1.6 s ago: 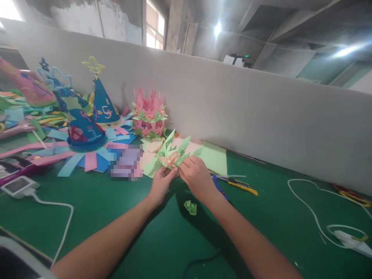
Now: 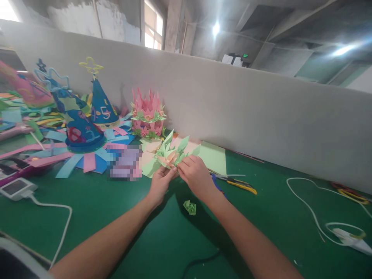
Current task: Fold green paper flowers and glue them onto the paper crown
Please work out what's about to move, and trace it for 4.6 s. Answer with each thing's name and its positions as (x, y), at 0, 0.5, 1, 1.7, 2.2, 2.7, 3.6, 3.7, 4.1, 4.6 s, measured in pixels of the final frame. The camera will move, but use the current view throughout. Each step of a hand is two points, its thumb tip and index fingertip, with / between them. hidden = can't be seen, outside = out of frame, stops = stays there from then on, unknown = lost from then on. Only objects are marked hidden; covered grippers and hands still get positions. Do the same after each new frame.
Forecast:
green and peach paper crown: (173, 153) (170, 154) (162, 153) (177, 155) stops
blue hot glue gun: (217, 184) (217, 184) (209, 183) (223, 173) (208, 177) (209, 177) (208, 178) (208, 178) (209, 177) (211, 180)
left hand: (176, 168)/(177, 165) (177, 170)/(167, 160) (172, 166)/(169, 163) (177, 168)/(180, 166) stops
right hand: (178, 167)/(182, 172) (205, 173)/(207, 174) (215, 191)/(215, 184) (224, 178)/(215, 181) (207, 186)/(204, 181) (207, 185)/(206, 185) (207, 187)/(205, 185) (208, 187)/(206, 184) (208, 185)/(207, 183) (210, 188)/(209, 186)

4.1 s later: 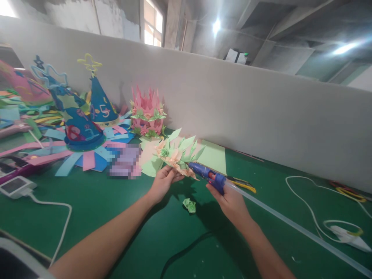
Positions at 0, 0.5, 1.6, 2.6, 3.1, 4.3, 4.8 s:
blue hot glue gun: (209, 175) (211, 178) (208, 180) (219, 176) stops
small green paper flower: (187, 203) (187, 203) (187, 203) (189, 164) (181, 162) stops
right hand: (208, 184)/(207, 182) (209, 186)/(208, 184) (212, 182)/(217, 183) (194, 165)/(192, 166) (186, 163)/(185, 166) (182, 163)/(181, 167) (182, 164)/(180, 167)

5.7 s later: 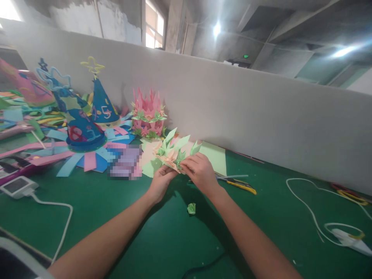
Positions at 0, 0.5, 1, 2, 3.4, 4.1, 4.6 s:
green and peach paper crown: (176, 153) (174, 154) (180, 154) (180, 156) stops
blue hot glue gun: (219, 178) (219, 178) (219, 178) (219, 178) (209, 173) (209, 175) (211, 177)
small green paper flower: (180, 161) (175, 160) (170, 158) hidden hidden hidden hidden
left hand: (179, 173)/(179, 164) (176, 168)/(172, 160) (171, 165)/(169, 158) (174, 166)/(174, 170) (177, 169)/(179, 167) stops
right hand: (182, 165)/(181, 167) (201, 159)/(196, 147) (195, 163)/(194, 144) (217, 173)/(220, 169) (207, 182)/(204, 177) (207, 183)/(205, 172) (209, 184)/(207, 177)

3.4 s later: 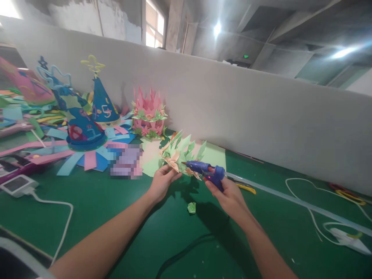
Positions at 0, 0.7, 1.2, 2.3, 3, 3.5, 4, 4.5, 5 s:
blue hot glue gun: (209, 172) (209, 174) (212, 176) (215, 177) (249, 185) (264, 189) (259, 189) stops
small green paper flower: (192, 208) (192, 208) (192, 208) (192, 208) (192, 208) (192, 208) (192, 208) (195, 189) (186, 169)
right hand: (207, 181)/(204, 177) (207, 182)/(205, 172) (209, 183)/(207, 176) (214, 185)/(210, 179) unknown

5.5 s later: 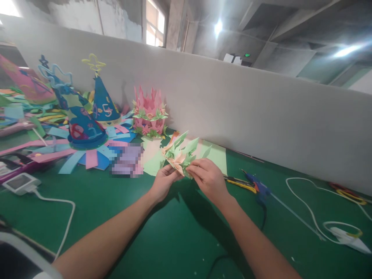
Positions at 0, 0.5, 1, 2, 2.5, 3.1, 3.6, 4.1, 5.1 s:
green and peach paper crown: (183, 155) (183, 154) (183, 155) (184, 155) (184, 156) (184, 155) (185, 154) (192, 130) (148, 94)
left hand: (182, 170)/(183, 165) (182, 170)/(183, 164) (183, 172)/(183, 164) (184, 172)/(183, 166) (181, 168)/(180, 161) (179, 167)/(177, 158) (180, 168)/(177, 158) (184, 172)/(182, 161) (184, 172)/(182, 163)
right hand: (191, 170)/(187, 172) (190, 169)/(186, 170) (188, 169)/(184, 170) (188, 169)/(184, 170) (201, 162)/(197, 160) (201, 162)/(204, 140) (202, 155)/(202, 142) (204, 123)/(206, 122) (158, 94)/(164, 73)

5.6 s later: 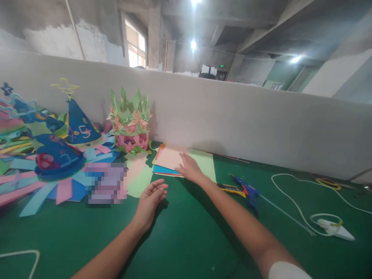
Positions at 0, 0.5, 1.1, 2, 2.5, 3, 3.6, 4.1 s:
stack of colored paper sheets: (182, 164) (182, 164) (184, 156) (184, 153) (182, 152) (183, 152) stops
left hand: (164, 187)/(163, 181) (164, 187)/(162, 182) (174, 194)/(174, 192) (179, 194)/(185, 197) (190, 202)/(197, 208) (170, 157)/(170, 158) (173, 160)/(171, 159) (172, 161)/(172, 161)
right hand: (176, 166)/(178, 152) (192, 175)/(188, 162) (193, 172)/(188, 165) (197, 170)/(191, 170) (196, 174)/(189, 168) (199, 165)/(196, 167) (198, 164)/(199, 168) (196, 167)/(190, 166)

